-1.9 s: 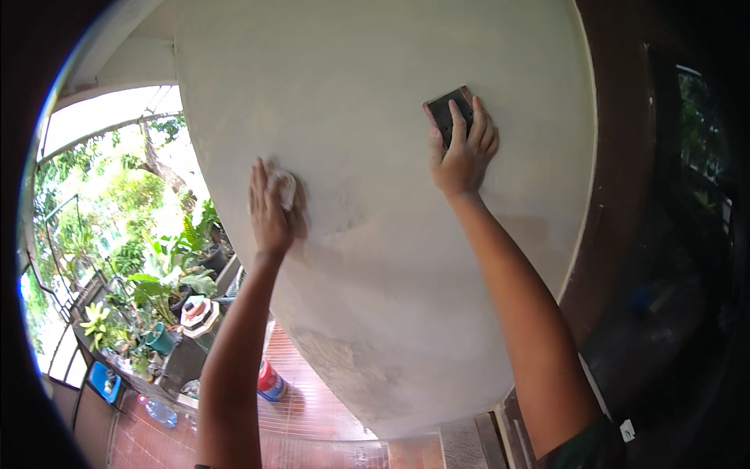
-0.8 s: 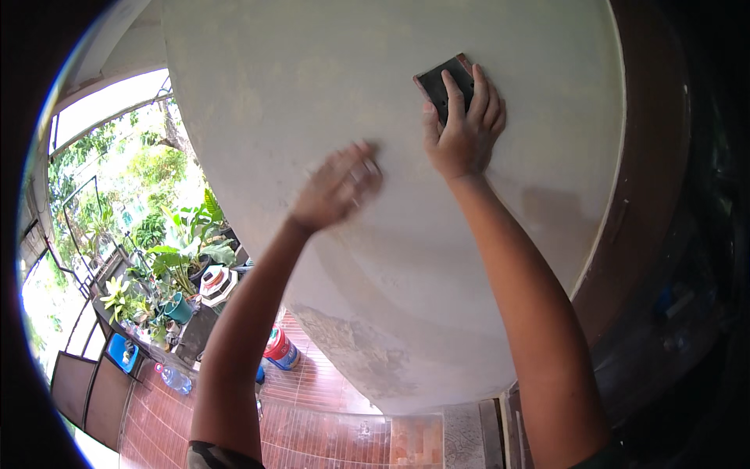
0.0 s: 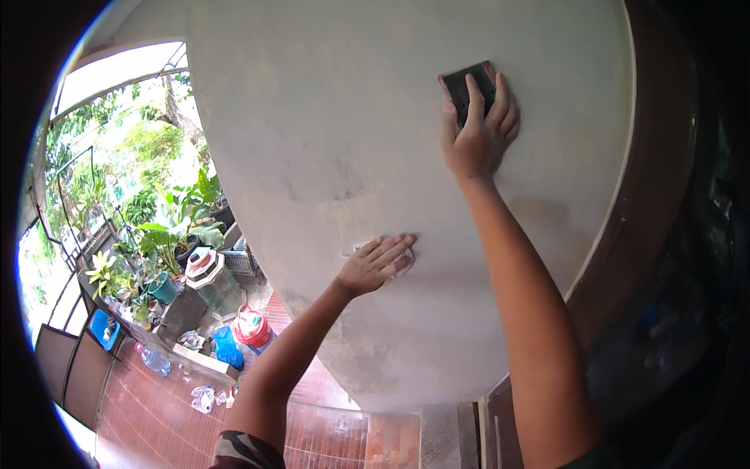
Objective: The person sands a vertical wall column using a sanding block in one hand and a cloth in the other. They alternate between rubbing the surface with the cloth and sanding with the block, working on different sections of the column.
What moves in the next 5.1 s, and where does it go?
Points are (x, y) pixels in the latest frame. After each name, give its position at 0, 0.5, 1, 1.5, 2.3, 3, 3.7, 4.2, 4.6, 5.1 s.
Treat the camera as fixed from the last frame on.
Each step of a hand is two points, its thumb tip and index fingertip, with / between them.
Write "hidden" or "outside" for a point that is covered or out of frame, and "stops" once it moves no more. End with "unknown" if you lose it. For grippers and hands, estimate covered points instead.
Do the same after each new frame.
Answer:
black sanding block: (470, 91) (467, 89) (465, 87) (466, 89) (477, 93) (473, 89) (466, 206) (459, 234) (460, 91) (450, 68)
white cloth: (390, 256) (270, 66) (380, 244) (242, 74) (338, 154) (405, 164) (360, 116) (369, 119) stops
left hand: (394, 267)/(410, 253) (279, 79)/(277, 51) (381, 257)/(399, 245) (253, 79)/(241, 57) (340, 170)/(351, 151) (405, 186)/(423, 166) (360, 131)/(369, 112) (371, 136)/(382, 115) stops
right hand: (449, 104)/(469, 79) (446, 103)/(468, 78) (445, 102)/(466, 77) (446, 102)/(467, 78) (457, 104)/(477, 80) (453, 104)/(473, 80) (452, 221)/(455, 194) (448, 243)/(452, 222) (444, 119)/(453, 93) (439, 99)/(443, 71)

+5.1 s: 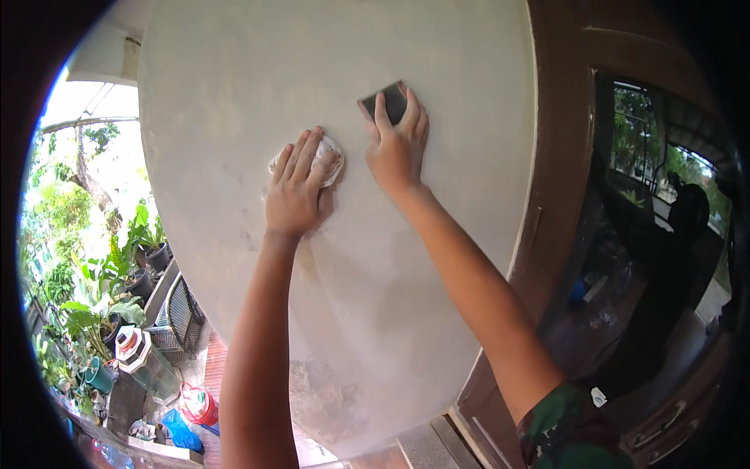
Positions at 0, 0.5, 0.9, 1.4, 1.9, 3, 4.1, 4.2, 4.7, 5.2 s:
black sanding block: (386, 107) (403, 157) (422, 249) (432, 189) (445, 96) (470, 80) stops
white cloth: (315, 161) (315, 162) (314, 160) (312, 159) (312, 159) (302, 162) (386, 238) (390, 257) (366, 193) (425, 159)
left hand: (318, 179)/(331, 154) (318, 178)/(330, 152) (317, 177)/(330, 153) (314, 176)/(327, 150) (315, 175)/(327, 152) (306, 176)/(314, 155) (383, 251)/(402, 231) (391, 269)/(406, 253) (358, 211)/(383, 188) (428, 179)/(443, 157)
right hand: (374, 137)/(380, 109) (386, 174)/(393, 150) (405, 253)/(412, 234) (415, 202)/(423, 183) (428, 106)/(436, 87) (457, 94)/(460, 72) stops

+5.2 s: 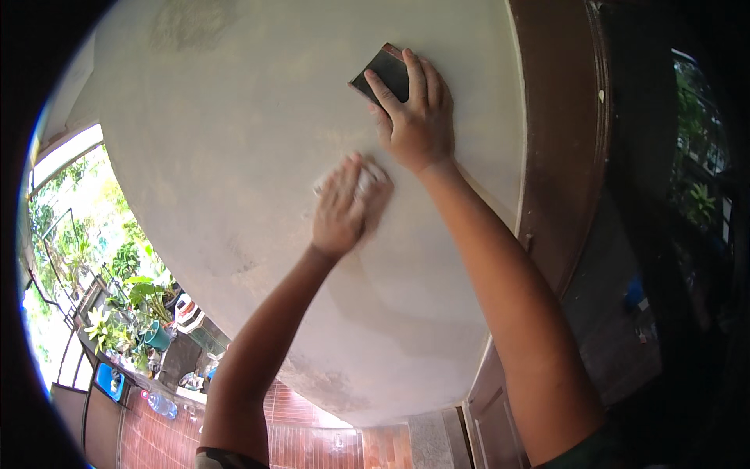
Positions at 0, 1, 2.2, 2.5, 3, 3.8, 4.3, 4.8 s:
black sanding block: (384, 77) (381, 76) (389, 79) (399, 80) (408, 87) (404, 84) (401, 82) (407, 84)
white cloth: (357, 183) (288, 129) (222, 228) (222, 247) (385, 281) (218, 277) (211, 298) (351, 263)
left hand: (365, 203)/(377, 178) (296, 144)/(299, 109) (228, 238)/(221, 216) (240, 253)/(221, 240) (396, 294)/(401, 281) (231, 277)/(212, 268) (216, 298)/(197, 298) (365, 280)/(366, 263)
right hand: (373, 104)/(367, 77) (369, 102)/(364, 76) (378, 102)/(369, 75) (387, 99)/(378, 74) (396, 104)/(390, 78) unknown

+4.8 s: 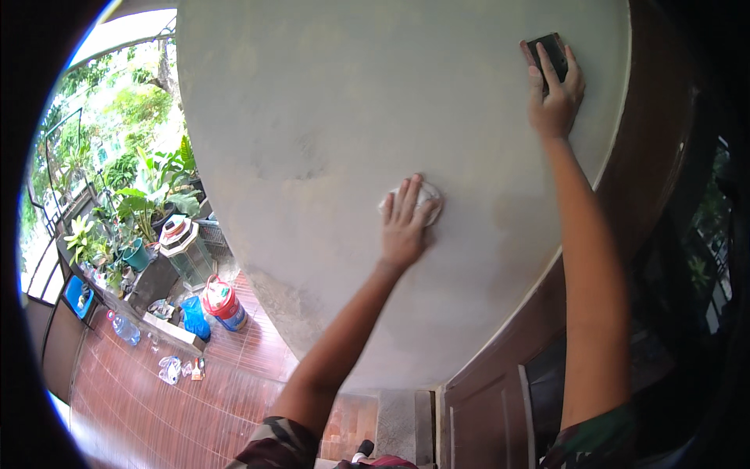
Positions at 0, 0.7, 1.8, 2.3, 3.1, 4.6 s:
black sanding block: (546, 60) (547, 57) (542, 59) (540, 57) (511, 107) (497, 74)
white cloth: (414, 203) (258, 226) (457, 133) (375, 67) (394, 118) (392, 115)
left hand: (421, 225)/(431, 206) (271, 230)/(246, 219) (455, 154)/(477, 139) (378, 86)/(391, 60) (403, 135)/(416, 118) (401, 132)/(411, 116)
right hand: (528, 66)/(534, 45) (535, 63)/(542, 44) (524, 67)/(531, 45) (524, 69)/(530, 46) (491, 117)/(503, 94) (476, 91)/(487, 68)

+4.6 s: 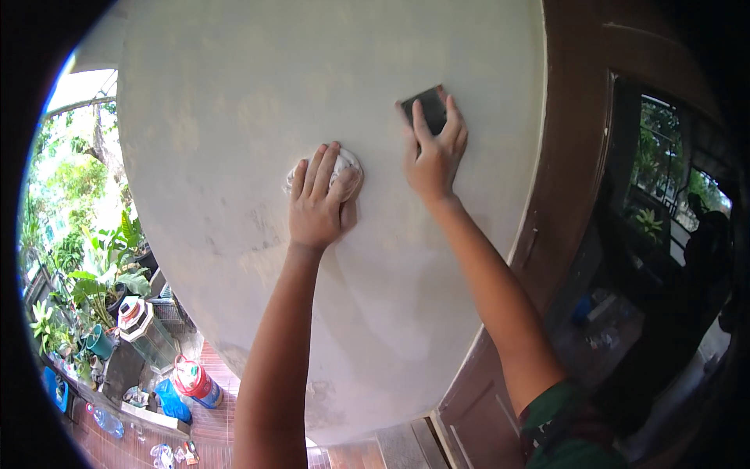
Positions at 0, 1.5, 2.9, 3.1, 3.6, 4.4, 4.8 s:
black sanding block: (425, 113) (452, 103) (478, 169) (478, 102) (497, 121) (496, 199) (514, 146)
white cloth: (330, 175) (329, 176) (327, 173) (354, 166) (387, 156) (388, 159) (382, 159)
left hand: (342, 190)/(349, 172) (342, 189)/(349, 173) (338, 186)/(344, 162) (372, 177)/(378, 151) (400, 175)/(411, 152) (399, 172)/(409, 153) (394, 175)/(403, 152)
right hand: (407, 134)/(415, 109) (435, 122)/(441, 98) (464, 184)/(467, 163) (459, 118)/(470, 97) (478, 137)/(488, 118) (482, 208)/(490, 190) (499, 157)/(507, 137)

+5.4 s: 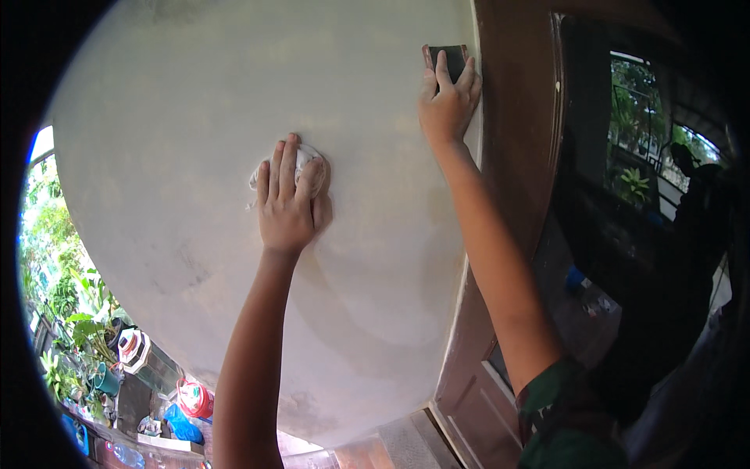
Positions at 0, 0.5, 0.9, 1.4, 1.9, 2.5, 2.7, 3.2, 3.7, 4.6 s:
black sanding block: (446, 64) (443, 223) (434, 127) (420, 58) (415, 115) (455, 381) (464, 374) (470, 391) (450, 355) (408, 47)
white cloth: (295, 171) (299, 171) (297, 173) (297, 172) (299, 173) (340, 111) (398, 63) (442, 197) (331, 229) (310, 140)
left hand: (310, 188)/(315, 160) (315, 189)/(320, 159) (315, 189)/(320, 162) (314, 191)/(317, 161) (313, 189)/(318, 162) (351, 117)/(365, 93) (408, 76)/(421, 56) (445, 215)/(461, 201) (334, 251)/(354, 233) (319, 166)/(330, 133)
right hand: (429, 75)/(439, 55) (430, 233)/(439, 212) (418, 140)/(425, 118) (404, 73)/(410, 50) (402, 133)/(409, 103) (451, 384)/(450, 369) (466, 379)/(466, 360) (472, 395)/(472, 379) (449, 360)/(445, 340) (387, 57)/(400, 30)

